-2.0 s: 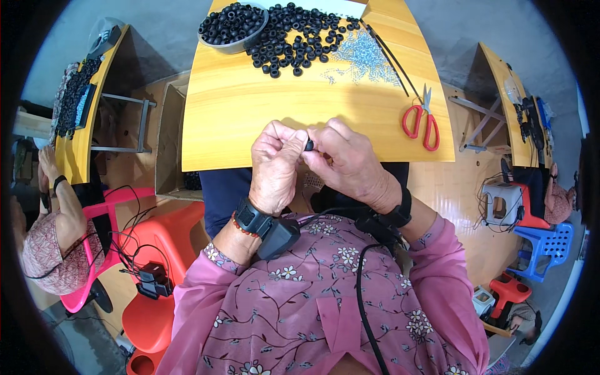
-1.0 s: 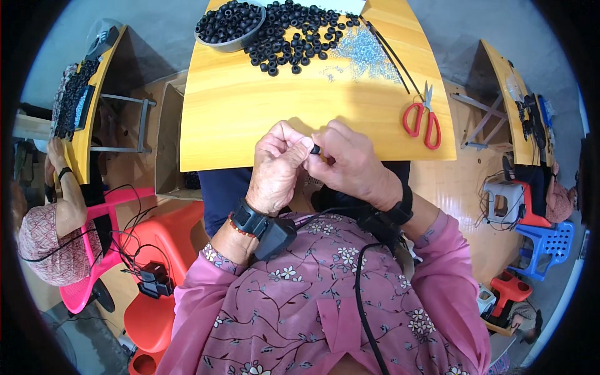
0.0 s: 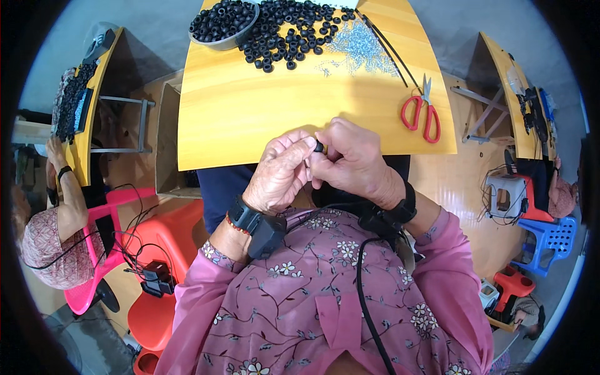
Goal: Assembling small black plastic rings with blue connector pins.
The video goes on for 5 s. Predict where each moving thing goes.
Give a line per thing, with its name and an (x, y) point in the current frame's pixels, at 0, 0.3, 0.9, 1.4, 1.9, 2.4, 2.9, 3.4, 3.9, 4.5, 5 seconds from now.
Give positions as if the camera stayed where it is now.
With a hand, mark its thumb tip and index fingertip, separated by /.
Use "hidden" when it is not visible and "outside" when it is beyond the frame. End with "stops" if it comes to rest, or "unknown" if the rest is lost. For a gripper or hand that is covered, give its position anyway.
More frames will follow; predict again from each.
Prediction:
black plastic ring: (319, 146) (324, 140) (318, 144) (320, 141) (320, 138) (316, 138) (300, 127) (264, 120) hidden hidden hidden
left hand: (308, 136)/(320, 145) (303, 131)/(319, 142) (308, 138)/(314, 144) (306, 136)/(317, 143) (307, 135)/(321, 142) (310, 134)/(320, 147) (284, 123)/(304, 127) (252, 114)/(269, 129) (149, 127)/(147, 128) (252, 111)/(246, 101) (298, 144)/(286, 123)
right hand: (316, 154)/(321, 144) (322, 148)/(323, 132) (318, 154)/(313, 132) (317, 154)/(317, 134) (318, 153)/(318, 131) (317, 154)/(328, 144) (317, 140)/(319, 126) (310, 146)/(307, 128) (332, 78)/(337, 73) (341, 69)/(340, 69) (314, 143)/(307, 128)

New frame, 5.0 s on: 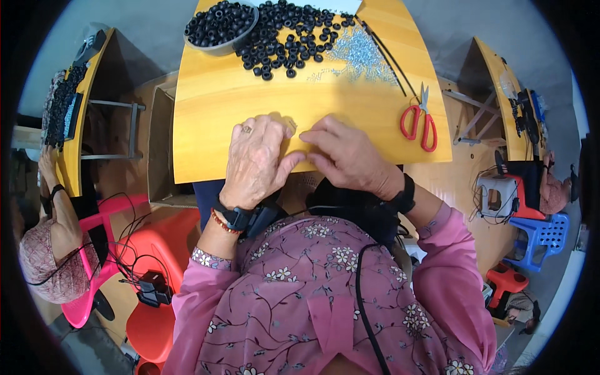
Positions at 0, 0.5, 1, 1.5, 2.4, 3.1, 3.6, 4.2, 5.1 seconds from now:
small bluish connector pin: hidden hidden hidden hidden hidden (332, 107) (302, 111) (297, 106) hidden
left hand: (298, 154)/(287, 133) (287, 133)/(285, 115) (287, 132)/(285, 117) (276, 92)/(271, 80) (283, 82)/(283, 74) (277, 109)/(282, 100) (283, 108)/(289, 101) (287, 108)/(293, 99) (297, 112)/(298, 107)
right hand: (315, 152)/(308, 138) (319, 121)/(316, 112) (327, 122)/(320, 113) (350, 83)/(351, 76) (341, 120)/(344, 114) (337, 112)/(334, 107) (306, 103)/(298, 99) (304, 106)/(300, 103) (309, 112)/(294, 101)

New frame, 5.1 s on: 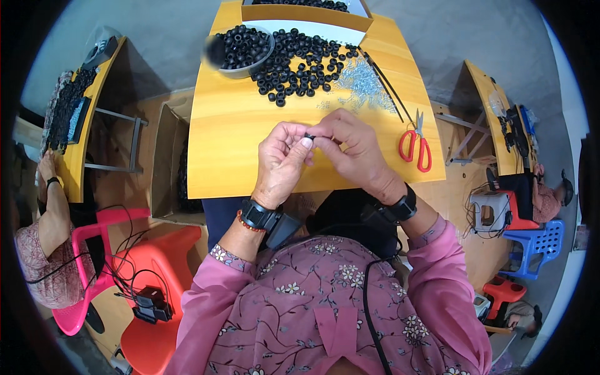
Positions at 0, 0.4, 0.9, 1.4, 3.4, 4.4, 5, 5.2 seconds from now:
right hand: (321, 138)/(309, 128) (328, 109)/(320, 99) (313, 57)/(309, 58) (307, 53)/(305, 49) (329, 138)/(318, 131) (322, 138)/(311, 131) (322, 136)/(316, 130) (321, 136)/(318, 133)

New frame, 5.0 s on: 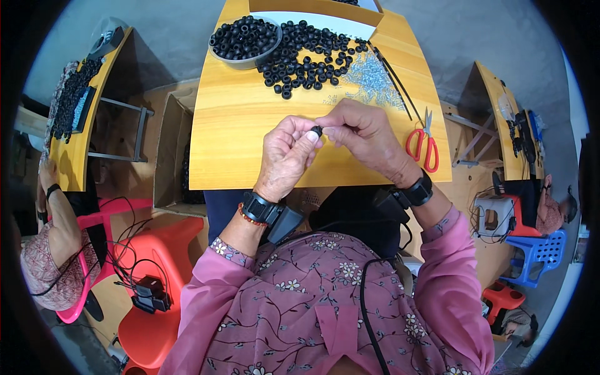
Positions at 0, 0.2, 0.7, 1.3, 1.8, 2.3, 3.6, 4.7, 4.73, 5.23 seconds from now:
left hand: (315, 133)/(315, 130) (315, 132)/(314, 129) (306, 130)/(307, 126) (311, 134)/(312, 135) (304, 130)/(306, 131) (303, 129)/(305, 128) (314, 134)/(309, 134) stops
right hand: (328, 130)/(322, 124) (327, 130)/(324, 127) (320, 130)/(311, 120) (327, 137)/(309, 128) (319, 146)/(301, 122) (310, 148)/(314, 130) (318, 156)/(322, 139) (318, 154)/(321, 137) (317, 153)/(320, 137) (319, 149)/(322, 128)

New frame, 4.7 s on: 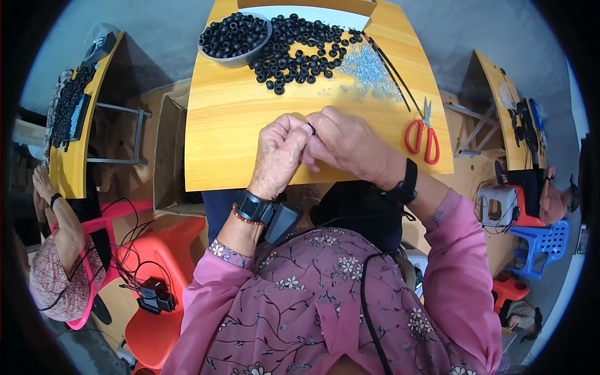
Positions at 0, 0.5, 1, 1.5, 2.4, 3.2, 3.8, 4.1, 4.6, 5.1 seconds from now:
black plastic ring: (312, 129) (314, 129) (305, 125) (303, 127) (298, 124) (310, 121) (307, 126) (304, 121) stops
left hand: (305, 126)/(310, 135) (309, 127)/(312, 129) (298, 121)/(307, 121) (295, 120)/(305, 122) (287, 117)/(298, 115) (302, 122)/(311, 119) (298, 119)/(300, 115) (294, 116)/(296, 118) (308, 123)/(309, 118) (305, 122)/(308, 116)
right hand: (311, 149)/(314, 132) (314, 144)/(315, 123) (307, 138)/(304, 118) (306, 139)/(299, 123) (302, 133)/(295, 107) (311, 133)/(308, 113) (309, 141)/(303, 115) (313, 129)/(307, 113) (316, 135)/(323, 125) (314, 134)/(315, 121)

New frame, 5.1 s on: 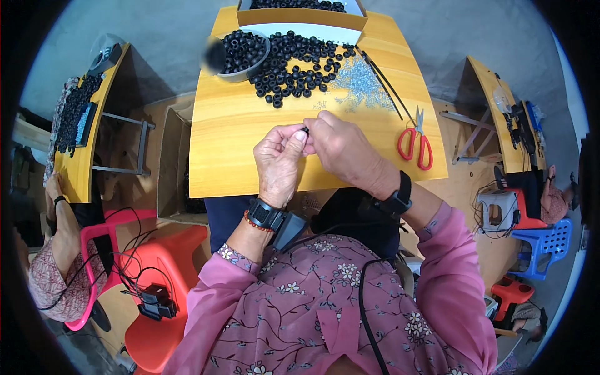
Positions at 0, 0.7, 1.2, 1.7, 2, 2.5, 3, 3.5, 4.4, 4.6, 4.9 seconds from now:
left hand: (302, 132)/(305, 127) (299, 130)/(302, 128) (297, 129)/(301, 125) (299, 131)/(304, 126) (299, 130)/(306, 127) (300, 129)/(306, 132) (307, 132)/(310, 135) (295, 129)/(300, 135) (305, 131)/(312, 131) (308, 134)/(312, 137) (310, 137)/(312, 141)
right hand: (311, 144)/(312, 132) (308, 144)/(305, 117) (311, 142)/(306, 120) (316, 139)/(311, 125) (319, 141)/(314, 127) (320, 143)/(312, 129) (322, 145)/(314, 133) (311, 146)/(308, 121) (313, 148)/(314, 124) (311, 150)/(312, 126) (313, 151)/(314, 135)

